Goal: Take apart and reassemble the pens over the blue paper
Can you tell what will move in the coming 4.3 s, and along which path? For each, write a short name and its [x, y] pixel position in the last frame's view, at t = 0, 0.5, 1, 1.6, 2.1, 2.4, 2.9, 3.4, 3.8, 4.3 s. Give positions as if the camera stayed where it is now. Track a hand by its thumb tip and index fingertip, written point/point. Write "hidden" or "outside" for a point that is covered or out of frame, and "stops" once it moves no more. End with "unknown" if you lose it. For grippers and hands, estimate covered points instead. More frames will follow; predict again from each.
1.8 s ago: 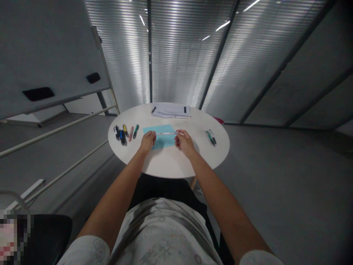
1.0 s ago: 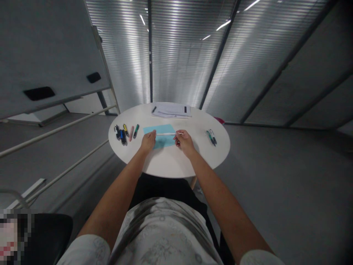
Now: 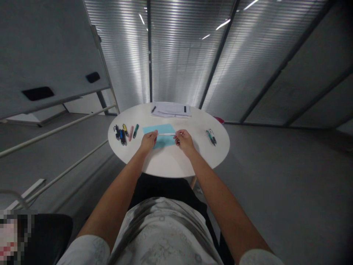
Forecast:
left hand: [157, 130]/[155, 140] [155, 129]/[154, 141] [155, 129]/[155, 141] [154, 129]/[155, 140] [154, 129]/[154, 140] [154, 129]/[154, 140] [154, 129]/[154, 140] [153, 129]/[154, 140] [152, 128]/[154, 138] [150, 127]/[152, 137]
right hand: [175, 132]/[178, 133] [176, 132]/[175, 135] [174, 134]/[174, 134] [174, 135]/[174, 134] [174, 134]/[174, 134] [174, 134]/[175, 135] [175, 133]/[175, 134] [175, 134]/[176, 134] [183, 132]/[184, 130] unknown

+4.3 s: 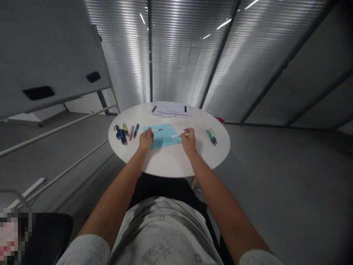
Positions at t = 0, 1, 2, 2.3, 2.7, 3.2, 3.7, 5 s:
white pen barrel: [180, 134] [177, 137] [176, 141] stops
white pen tip section: [155, 131] [156, 132] [153, 131] [155, 132] [158, 133] [160, 138] stops
thin pen ink refill: [165, 129] [167, 132] [168, 132] [168, 135] [166, 138] [171, 136] [170, 137] [168, 139]

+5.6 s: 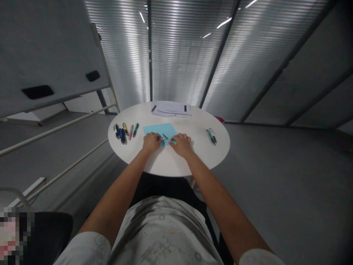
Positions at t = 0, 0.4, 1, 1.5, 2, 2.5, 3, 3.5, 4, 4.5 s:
thin pen ink refill: [167, 138] [168, 137] [177, 131] [178, 137] [176, 134] [172, 136] stops
left hand: [160, 139]/[160, 137] [164, 141]/[163, 140] [162, 138]/[163, 136] [165, 140]/[166, 138] [166, 138]/[167, 137] [167, 139]/[168, 137] stops
right hand: [170, 142]/[172, 141] [175, 139]/[174, 139] [177, 133]/[176, 132] [187, 125]/[183, 133] [180, 129]/[181, 130] [174, 133]/[177, 134] [175, 133]/[177, 135] [173, 134]/[175, 136] [178, 130]/[178, 133] [172, 134]/[174, 135]

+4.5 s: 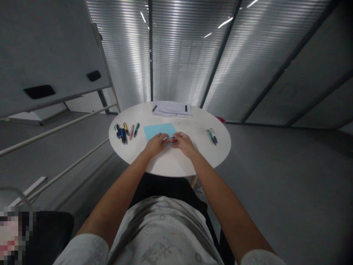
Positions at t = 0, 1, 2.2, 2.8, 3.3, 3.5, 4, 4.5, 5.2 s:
white pen barrel: [179, 143] [179, 143] [179, 143] [179, 143] [181, 136] [180, 138] [189, 133] [190, 128] [188, 129]
left hand: [168, 140]/[169, 138] [169, 140]/[170, 138] [167, 140]/[167, 139] [167, 140]/[167, 138] [164, 136]/[165, 134] [163, 136]/[164, 134] [163, 136]/[164, 135] [164, 137]/[165, 136] [166, 139]/[167, 137]
right hand: [173, 134]/[175, 136] [172, 137]/[173, 136] [176, 132]/[177, 135] [183, 128]/[178, 132] [181, 136]/[182, 134] [179, 140]/[179, 137] [188, 133]/[187, 128] [189, 126]/[187, 128] [190, 126]/[187, 129]

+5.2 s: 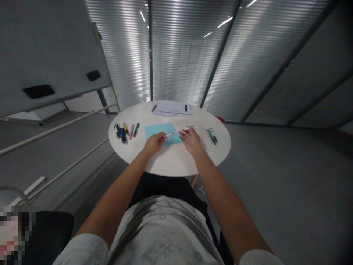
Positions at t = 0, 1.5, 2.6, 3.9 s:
white pen barrel: [188, 129] [182, 133] [178, 133] [178, 133]
right hand: [190, 125]/[187, 128] [175, 133]/[176, 136] [184, 128]/[184, 134] [183, 127]/[183, 133]

